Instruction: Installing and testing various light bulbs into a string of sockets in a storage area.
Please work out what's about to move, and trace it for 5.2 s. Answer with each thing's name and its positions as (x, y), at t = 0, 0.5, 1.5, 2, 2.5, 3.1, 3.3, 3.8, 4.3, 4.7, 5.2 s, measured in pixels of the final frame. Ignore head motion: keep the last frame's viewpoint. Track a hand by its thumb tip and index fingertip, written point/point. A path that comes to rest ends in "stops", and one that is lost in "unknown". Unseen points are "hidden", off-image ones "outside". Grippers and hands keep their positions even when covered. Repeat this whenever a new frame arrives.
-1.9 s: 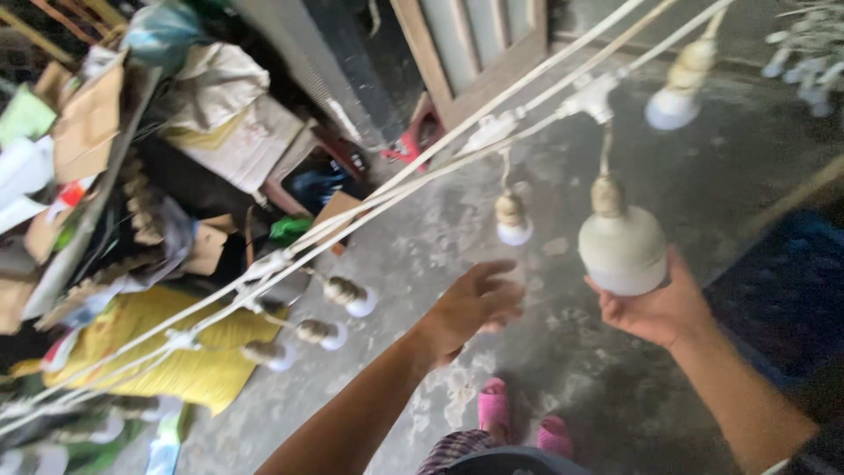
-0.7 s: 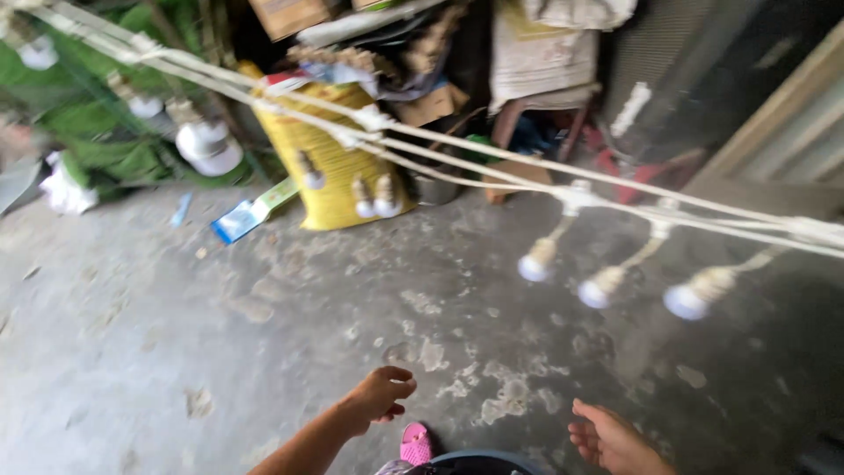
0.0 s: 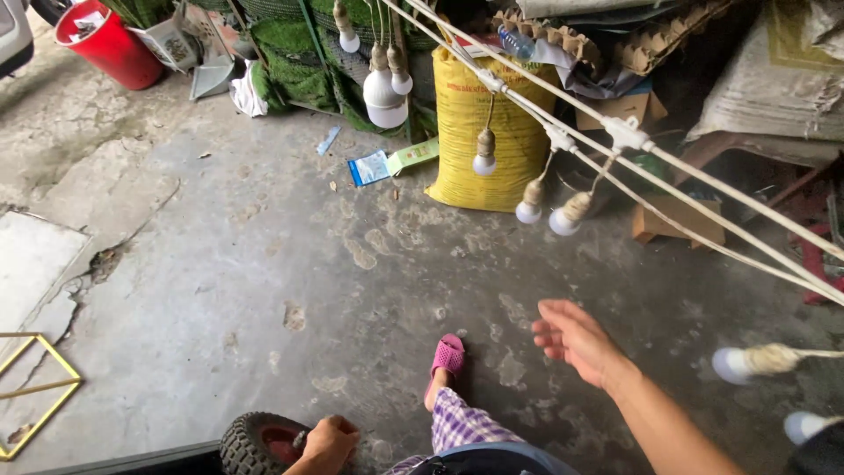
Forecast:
small white light bulb: (484, 164) (484, 164) (478, 152) (398, 159) (381, 149) (404, 151) (400, 143) (403, 174) (454, 330) outside outside
beige hanging bulb socket: (485, 142) (485, 142) (485, 138) (421, 132) (402, 118) (416, 119) (418, 119) (426, 133) (441, 134) (459, 139) hidden
left hand: (359, 433)/(354, 437) (376, 295)/(374, 294) (374, 227)/(377, 231) (397, 131)/(404, 149) (409, 105)/(427, 135) (424, 108)/(437, 126) (426, 106)/(442, 125) (434, 130)/(440, 144) (452, 139)/(449, 145) (460, 158)/(458, 162) (529, 305)/(527, 314)
right hand: (546, 311)/(540, 313) (510, 200)/(549, 195) (466, 148)/(496, 142) (421, 135)/(410, 147) (401, 127)/(381, 129) (403, 129)/(417, 149) (410, 126)/(399, 136) (404, 157)/(406, 171) (466, 321)/(458, 327) outside/(467, 473) outside

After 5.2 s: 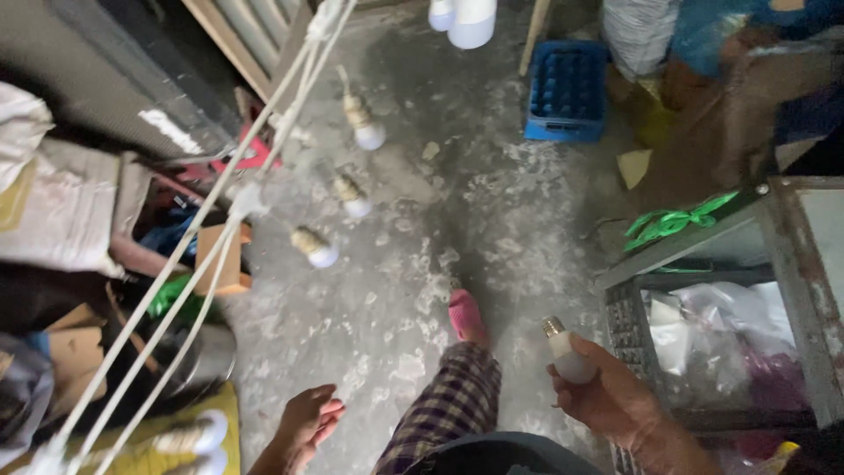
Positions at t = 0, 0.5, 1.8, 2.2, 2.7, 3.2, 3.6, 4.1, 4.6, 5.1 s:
small white light bulb: (570, 356) (600, 230) outside outside outside outside outside outside outside outside
left hand: (322, 391)/(333, 388) (441, 266)/(439, 270) outside outside outside outside outside outside outside outside
right hand: (577, 339)/(559, 352) (615, 220)/(594, 239) outside outside outside outside outside outside outside outside

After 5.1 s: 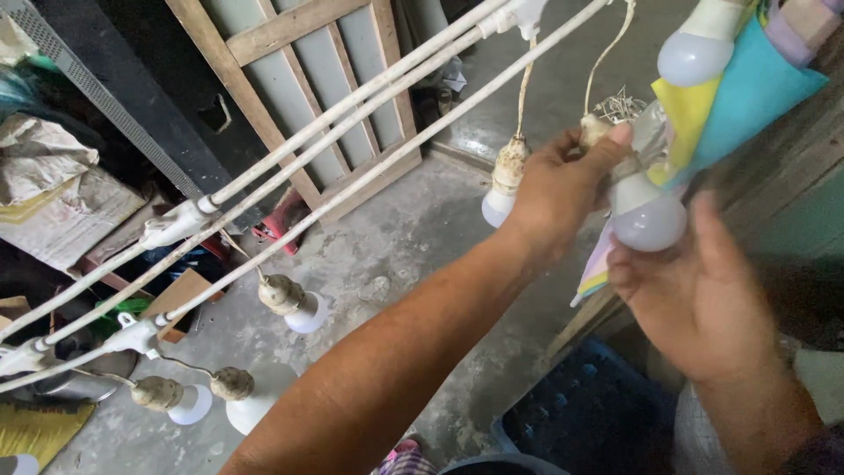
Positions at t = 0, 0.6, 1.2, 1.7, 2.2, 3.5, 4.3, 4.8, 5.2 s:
small white light bulb: (646, 214) (645, 218) (617, 220) (602, 161) hidden hidden hidden hidden hidden
beige hanging bulb socket: (611, 148) (625, 147) (607, 152) (622, 105) hidden hidden hidden hidden hidden
left hand: (628, 124)/(612, 135) (637, 132)/(629, 133) (620, 151)/(593, 125) (480, 283)/(490, 279) (116, 437)/(93, 421) outside outside outside outside
right hand: (714, 202)/(623, 215) (674, 205)/(623, 219) (652, 186)/(584, 207) (608, 190)/(555, 210) (210, 450)/(181, 390) outside outside outside outside

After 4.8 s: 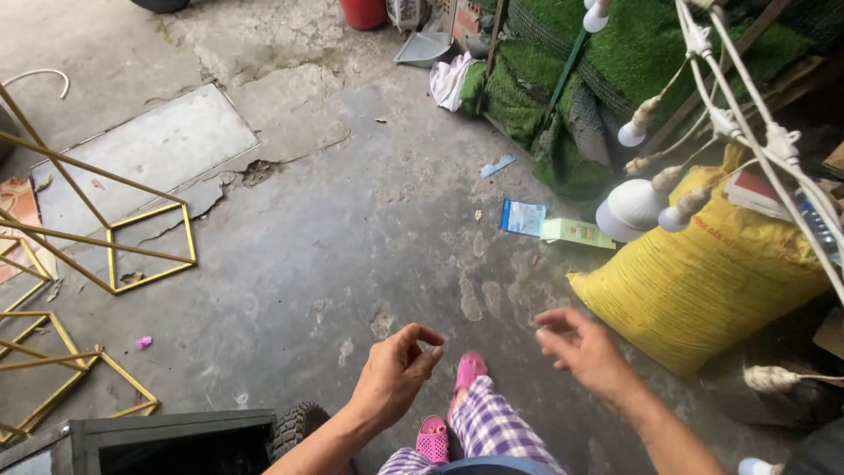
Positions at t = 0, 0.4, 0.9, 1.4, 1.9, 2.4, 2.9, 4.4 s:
large white LED bulb: (630, 211) (616, 204) (620, 181) (558, 160) (549, 189) (547, 182) (556, 156) (574, 132)
beige hanging bulb socket: (667, 178) (650, 173) (654, 146) (643, 81) (628, 60) (617, 71) (607, 84) (619, 83)
left hand: (437, 354)/(437, 346) (434, 234)/(432, 234) (535, 159)/(538, 158) (626, 120)/(623, 103) (620, 93)/(607, 126) (611, 102)/(605, 140) (633, 119)/(616, 137) (639, 135)/(620, 153)
right hand: (540, 337)/(538, 324) (604, 191)/(621, 191) (643, 148)/(659, 151) (633, 112)/(624, 125) (611, 186)/(600, 208) (566, 169)/(549, 147) (557, 101)/(579, 157) (536, 95)/(619, 102)

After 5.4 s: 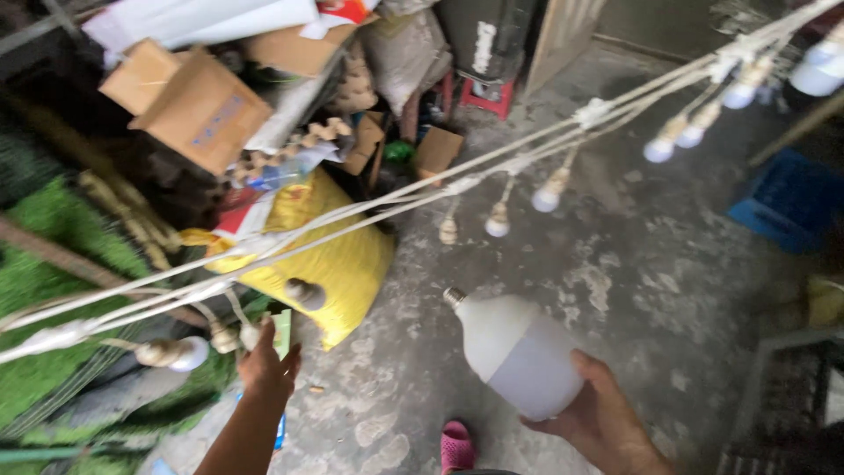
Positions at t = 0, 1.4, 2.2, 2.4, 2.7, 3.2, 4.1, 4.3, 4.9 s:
large white LED bulb: (520, 354) (559, 281) (571, 288) (579, 278) (571, 283) (569, 280) (465, 277) (459, 270) (460, 266)
beige hanging bulb socket: (448, 231) (474, 241) (495, 242) (498, 234) (506, 226) (502, 224) (451, 232) (450, 232) (466, 240)
beige hanging bulb socket: (252, 336) (278, 294) stops
left hand: (271, 321)/(271, 336) (461, 216)/(482, 237) (487, 216)/(505, 235) (484, 214)/(499, 228) (497, 202)/(510, 223) (497, 203)/(506, 225) (465, 236)/(448, 240) (465, 242)/(452, 237) (448, 243)/(434, 233)
right hand: (576, 348)/(546, 349) (593, 289)/(596, 257) (631, 256)/(574, 292) (608, 271)/(605, 266) (630, 253)/(575, 296) (625, 254)/(569, 289) (602, 323)/(588, 342) (582, 333)/(567, 348) (529, 339)/(521, 356)

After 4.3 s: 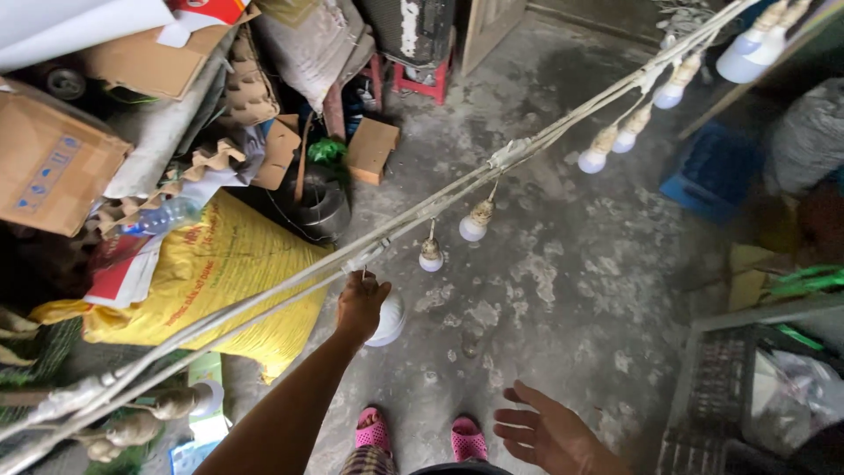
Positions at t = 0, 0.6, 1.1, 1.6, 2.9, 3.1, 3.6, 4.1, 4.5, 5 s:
beige hanging bulb socket: (367, 282) (383, 297) stops
left hand: (389, 285)/(374, 279) (365, 296)/(351, 280) outside outside outside outside outside outside outside outside
right hand: (522, 385)/(509, 398) (464, 407)/(458, 421) (403, 453)/(400, 464) outside outside outside outside outside unknown

